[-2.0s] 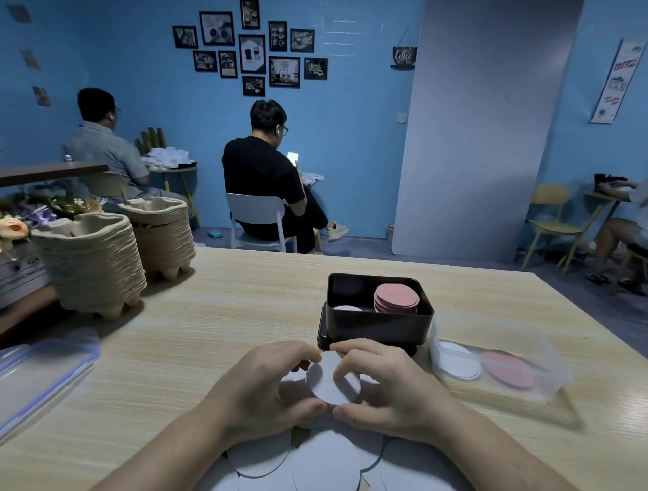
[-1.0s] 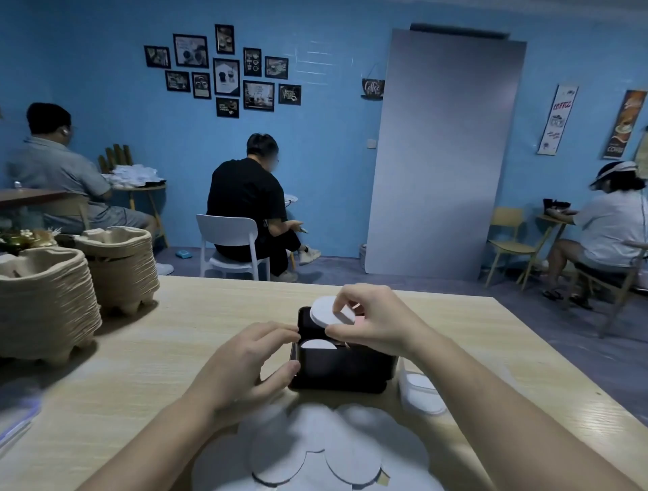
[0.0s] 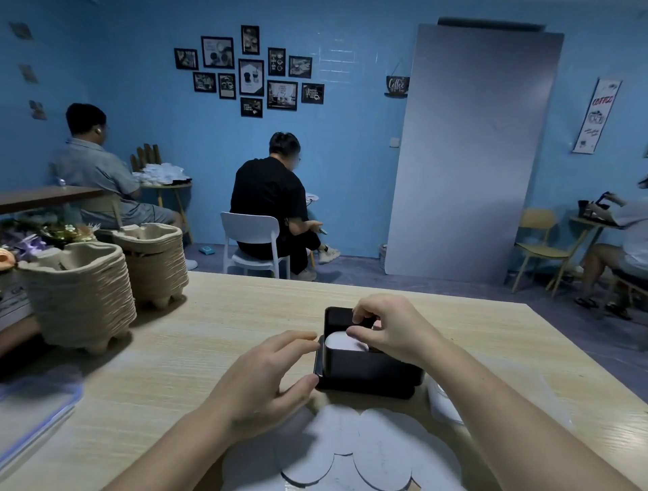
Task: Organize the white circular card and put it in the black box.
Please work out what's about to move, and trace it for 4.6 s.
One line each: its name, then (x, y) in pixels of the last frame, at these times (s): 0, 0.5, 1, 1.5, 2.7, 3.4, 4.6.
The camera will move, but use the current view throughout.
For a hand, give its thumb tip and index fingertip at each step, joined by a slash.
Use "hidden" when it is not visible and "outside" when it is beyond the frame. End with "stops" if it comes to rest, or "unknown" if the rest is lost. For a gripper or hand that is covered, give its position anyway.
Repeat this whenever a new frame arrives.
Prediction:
white circular cards: hidden (303, 448) (301, 446) (306, 445) (327, 428) (369, 435) hidden
white circular card: (383, 462) (383, 462) (383, 462) (383, 462) (383, 462) outside (329, 422)
left hand: (315, 374)/(323, 344) (277, 415)/(281, 410) (261, 433)/(282, 415) (266, 429)/(281, 420) (270, 429)/(277, 420) outside/(339, 470) (338, 457)/(332, 390)
right hand: (349, 330)/(361, 328) (329, 415)/(333, 410) (311, 469)/(305, 425) (311, 474)/(303, 425) (333, 452)/(335, 415) (374, 448)/(373, 412) (341, 445)/(350, 429)

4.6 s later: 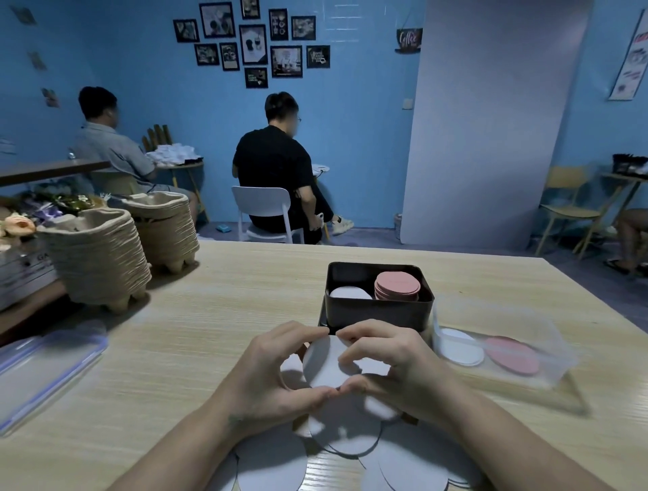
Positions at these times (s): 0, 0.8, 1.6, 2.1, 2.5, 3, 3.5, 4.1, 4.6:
white circular card: hidden hidden (257, 423) (261, 395) (305, 371) (316, 360) hidden hidden hidden
white circular card: hidden hidden hidden hidden hidden hidden hidden (262, 413) (257, 397)
left hand: (337, 389)/(331, 332) (328, 393)/(323, 346) (254, 454)/(273, 380) (264, 422)/(264, 369) (316, 396)/(309, 343) (305, 391)/(301, 340) (311, 394)/(313, 349) (287, 387)/(290, 359) (251, 415)/(265, 370)
right hand: (338, 377)/(348, 366) (334, 395)/(342, 369) (334, 407)/(342, 381) (331, 410)/(338, 381) (327, 404)/(321, 349) (333, 384)/(346, 373) (325, 396)/(331, 363) (333, 403)/(337, 377) (333, 406)/(340, 378)

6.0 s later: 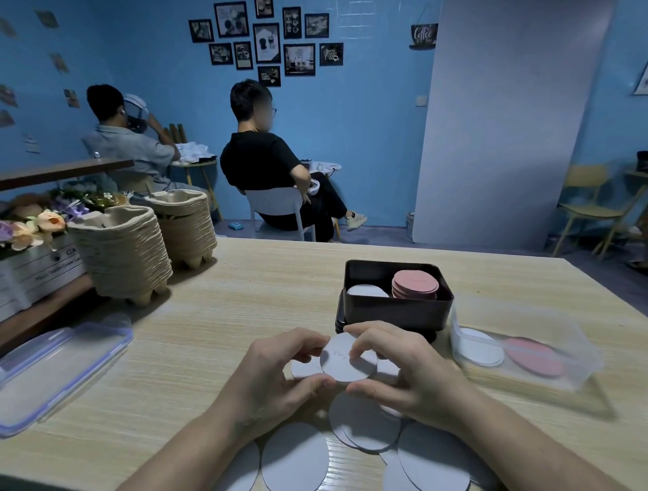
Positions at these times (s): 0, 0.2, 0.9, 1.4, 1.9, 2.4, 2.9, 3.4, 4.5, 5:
white circular cards: (348, 357) (349, 359) (353, 368) (350, 381) (341, 402) (343, 395) (367, 370) (354, 358) (355, 366) (369, 350)
white circular card: (240, 470) (240, 470) (240, 470) (240, 470) (219, 482) (251, 439) (336, 353) (344, 354) hidden hidden
left hand: (333, 377)/(331, 341) (333, 377)/(331, 345) (332, 374)/(330, 348) (278, 398)/(279, 387) outside/(233, 418) (244, 473)/(258, 394) (344, 382)/(332, 323) (352, 373)/(340, 331) (349, 384)/(344, 348) (342, 361)/(342, 338)
right hand: (346, 383)/(358, 361) (347, 386)/(357, 364) (349, 397)/(360, 373) (349, 412)/(359, 387) (342, 438)/(349, 404) (346, 432)/(351, 396) (357, 401)/(366, 352) (349, 380)/(361, 363) (354, 392)/(362, 369) (369, 376)/(377, 350)

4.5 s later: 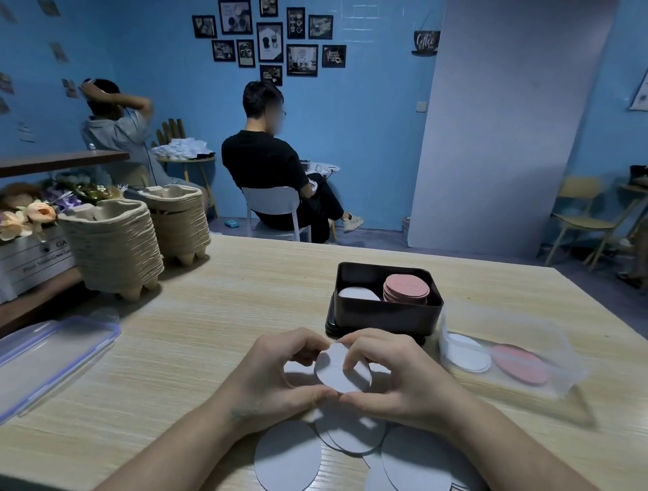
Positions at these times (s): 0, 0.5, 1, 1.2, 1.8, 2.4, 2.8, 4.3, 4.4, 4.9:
white circular cards: (343, 368) (357, 353) (374, 267) (365, 270) (355, 289) stops
white circular cards: hidden hidden (348, 368) (348, 368) (348, 368) (348, 368) (345, 369) (346, 360) (349, 359) (326, 354)
white circular card: (299, 374) (299, 374) (299, 374) (299, 374) (299, 374) (299, 374) (301, 367) (316, 360) (319, 361) (321, 352)
left hand: (336, 386)/(333, 350) (330, 363)/(331, 340) (337, 312)/(344, 291) (332, 320)/(340, 300) (329, 329)/(334, 310) (300, 355)/(303, 346) (302, 387)/(306, 352) (322, 381)/(318, 342) stops
right hand: (340, 394)/(349, 372) (356, 379)/(365, 353) (368, 279)/(381, 269) (360, 282)/(375, 273) (353, 288)/(369, 282) (345, 351)/(349, 353) (347, 383)/(349, 360) (338, 376)/(337, 342) (337, 377)/(337, 341) (329, 382)/(334, 337)

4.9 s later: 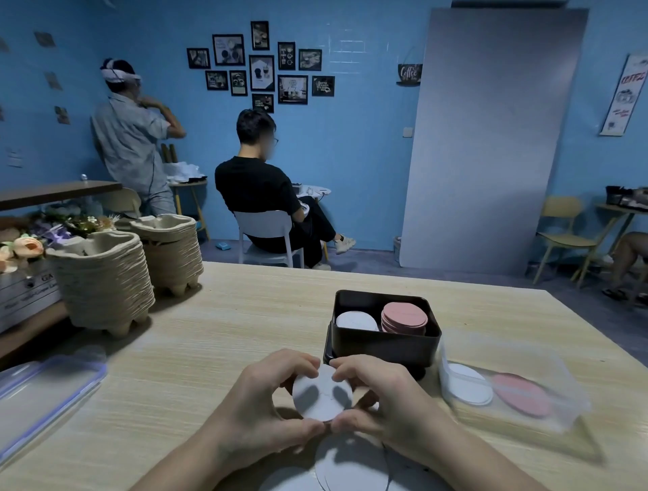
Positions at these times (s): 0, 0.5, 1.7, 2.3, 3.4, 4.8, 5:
white circular cards: (325, 393) (336, 386) (374, 394) (397, 427) (384, 400) (370, 397) (370, 398)
white circular card: (357, 464) (357, 464) (357, 464) (351, 469) (355, 392) hidden hidden
left hand: (325, 424)/(317, 377) (318, 416)/(314, 383) (323, 409)/(321, 407) outside/(364, 427) (360, 416)/(347, 372) (359, 424)/(349, 402) (359, 424)/(349, 405)
right hand: (329, 425)/(333, 375) (338, 415)/(350, 389) (374, 423)/(383, 400) (403, 467)/(401, 423) (371, 420)/(369, 391) (372, 433)/(383, 407) (370, 435)/(378, 407)

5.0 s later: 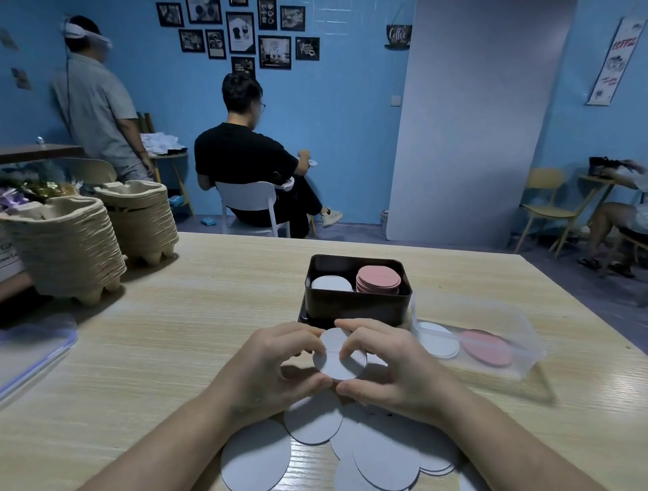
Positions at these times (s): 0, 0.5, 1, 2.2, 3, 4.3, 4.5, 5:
white circular cards: (340, 353) (355, 365) (359, 366) (350, 355) (343, 358) (342, 382) (353, 380) (353, 365)
white circular card: (313, 416) (313, 416) (313, 397) (339, 352) hidden hidden hidden hidden
white circular card: (255, 456) (255, 456) (255, 456) (255, 456) (255, 456) (279, 393) (314, 362) (327, 351)
left hand: (328, 377)/(319, 359) (307, 395)/(309, 367) (310, 424)/(313, 373) (328, 379)/(325, 340) (330, 382)/(325, 362) (284, 424)/(283, 374) (322, 388)/(316, 340) (327, 378)/(320, 338)
right hand: (338, 386)/(347, 361) (353, 394)/(363, 372) (356, 395)/(366, 373) (343, 377)/(352, 361) (339, 389)/(354, 368) (339, 416)/(349, 385) (342, 410)/(340, 357) (343, 384)/(352, 365)

